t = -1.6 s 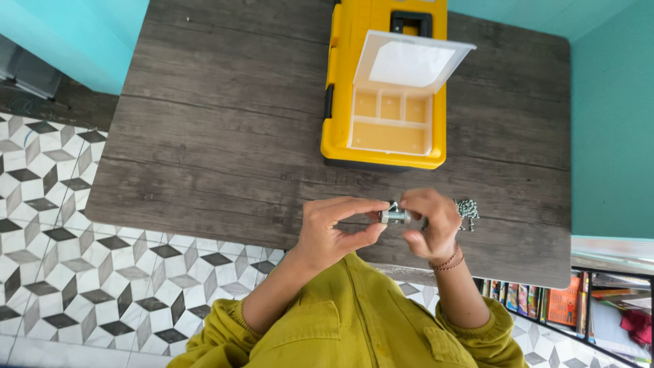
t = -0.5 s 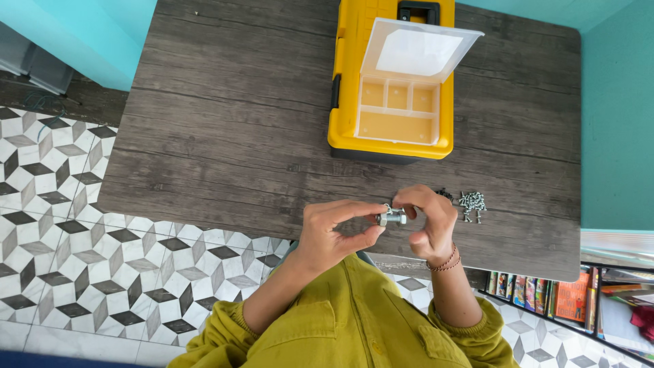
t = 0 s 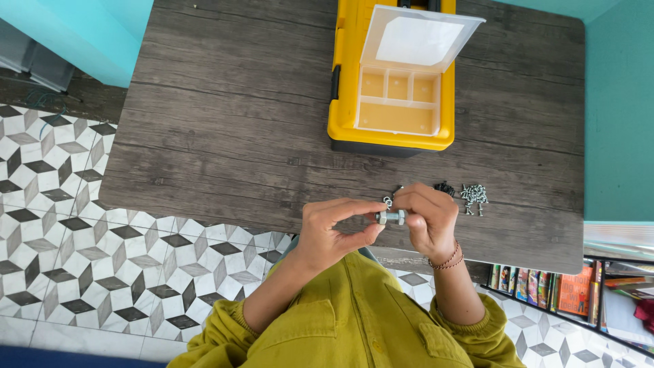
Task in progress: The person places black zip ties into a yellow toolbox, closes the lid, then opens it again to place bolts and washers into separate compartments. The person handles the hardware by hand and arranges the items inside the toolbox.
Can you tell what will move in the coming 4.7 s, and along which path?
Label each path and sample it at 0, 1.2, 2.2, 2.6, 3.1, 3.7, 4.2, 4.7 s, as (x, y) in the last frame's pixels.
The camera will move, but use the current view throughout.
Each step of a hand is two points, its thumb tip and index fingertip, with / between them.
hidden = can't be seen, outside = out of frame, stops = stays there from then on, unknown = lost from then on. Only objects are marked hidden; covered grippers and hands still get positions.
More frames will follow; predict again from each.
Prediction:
silver hex bolt: (393, 217) (389, 228) (388, 231) (391, 231) stops
silver hex nut: (382, 217) (379, 228) (379, 230) (383, 232) (383, 233) (384, 233) (388, 236) (388, 236)
left hand: (380, 226)/(381, 206) (378, 237)/(379, 217) (376, 241)/(377, 219) (380, 243)/(380, 221) (380, 243)/(381, 223) (381, 245)/(381, 224) stops
right hand: (406, 220)/(398, 204) (396, 236)/(394, 215) (392, 242)/(392, 217) (400, 249)/(395, 218) (395, 243)/(396, 216) (397, 244)/(398, 216) (401, 245)/(398, 223) (401, 248)/(398, 221)

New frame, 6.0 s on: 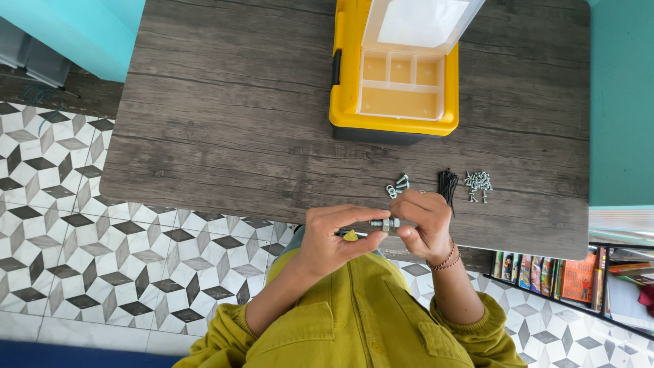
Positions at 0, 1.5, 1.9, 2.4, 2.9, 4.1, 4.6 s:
right hand: (396, 230)/(395, 214) (395, 231)/(397, 214) (393, 226)/(393, 213) (398, 226)/(396, 213) (397, 223)/(395, 213) (394, 233)/(396, 217) (388, 243)/(395, 210)

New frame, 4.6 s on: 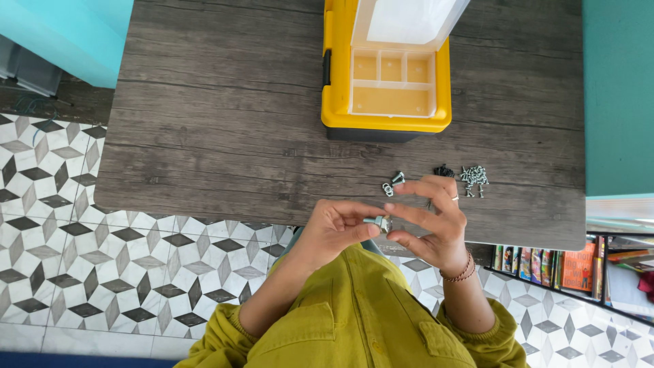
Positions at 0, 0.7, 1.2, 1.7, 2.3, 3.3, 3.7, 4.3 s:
silver hex bolt: (377, 222) (388, 219) (382, 194) (426, 95) (417, 62) (417, 67) (424, 72) (424, 72)
silver hex nut: (379, 222) (386, 219) (380, 194) (423, 94) (417, 62) (417, 68) (424, 74) (424, 74)
left hand: (375, 230)/(384, 215) (380, 225)/(390, 213) (378, 201)/(384, 192) (354, 124)/(356, 110) (336, 97)/(337, 90) (333, 104)/(334, 98) (345, 122)/(347, 113) (381, 202)/(383, 189)
right hand: (384, 239)/(390, 207) (385, 233)/(391, 208) (380, 201)/(386, 181) (423, 106)/(429, 84) (418, 72)/(417, 57) (421, 77)/(416, 67) (458, 94)/(461, 81) (430, 190)/(429, 187)

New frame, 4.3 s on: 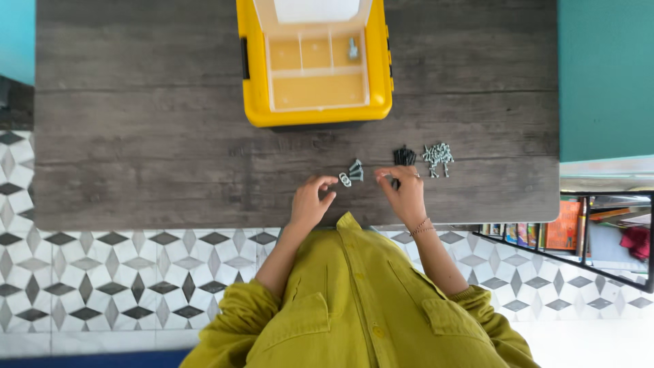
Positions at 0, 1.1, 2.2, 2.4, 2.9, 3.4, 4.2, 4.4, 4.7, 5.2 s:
silver hex bolt: (357, 178) (357, 184) (228, 206) (237, 209) (252, 214) (278, 217) (386, 208) (397, 202) (409, 197) (382, 244)
silver hex nut: (342, 177) (317, 177) (202, 206) (203, 211) (219, 215) (254, 217) (371, 210) (382, 205) (395, 198) (364, 243)
left hand: (335, 195)/(335, 182) (318, 183)/(320, 167) (203, 215)/(202, 192) (205, 221)/(205, 199) (221, 222)/(220, 203) (254, 224)/(253, 204) (371, 218)/(371, 199) (384, 214)/(383, 192) (395, 207)/(395, 185) (365, 255)/(363, 232)
right hand: (381, 180)/(379, 176) (361, 189)/(366, 183) (238, 214)/(242, 197) (248, 204)/(249, 207) (267, 194)/(266, 202) (286, 213)/(289, 212) (395, 218)/(397, 198) (408, 205)/(401, 191) (419, 192)/(404, 184) (389, 260)/(391, 216)

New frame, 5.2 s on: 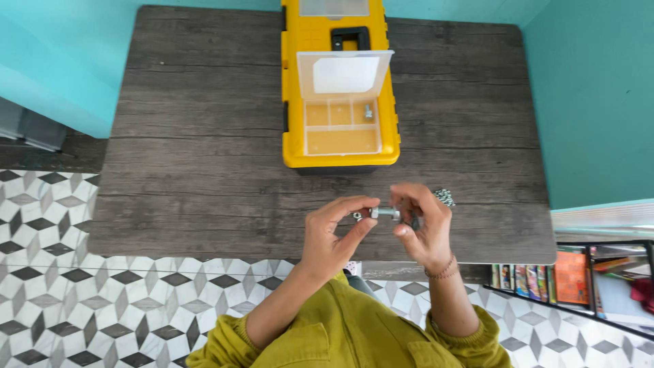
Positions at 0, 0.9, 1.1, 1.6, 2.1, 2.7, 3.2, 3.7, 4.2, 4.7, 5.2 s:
silver hex bolt: (388, 213) (381, 261) (380, 268) (373, 265) (373, 265) (367, 259) (371, 264) (370, 264) (368, 252) (365, 242) (368, 252)
silver hex nut: (375, 213) (367, 260) (369, 264) (362, 261) (362, 260) (357, 257) (360, 260) (361, 258) (361, 252) (356, 240) (361, 250)
left hand: (375, 222)/(374, 203) (368, 272)/(369, 250) (368, 275)/(369, 254) (362, 271)/(364, 254) (361, 269)/(363, 252) (357, 265)/(359, 247) (359, 271)/(360, 251) (360, 267)/(361, 252) (362, 260)/(363, 242) (357, 252)/(356, 232) (363, 260)/(363, 240)
right hand: (394, 223)/(396, 200) (386, 276)/(391, 250) (388, 265)/(384, 254) (377, 276)/(382, 259) (381, 281)/(385, 255) (373, 259)/(375, 252) (375, 274)/(379, 254) (375, 266)/(378, 257) (379, 243)/(376, 249) (370, 251)/(376, 236) (372, 244)/(374, 243)

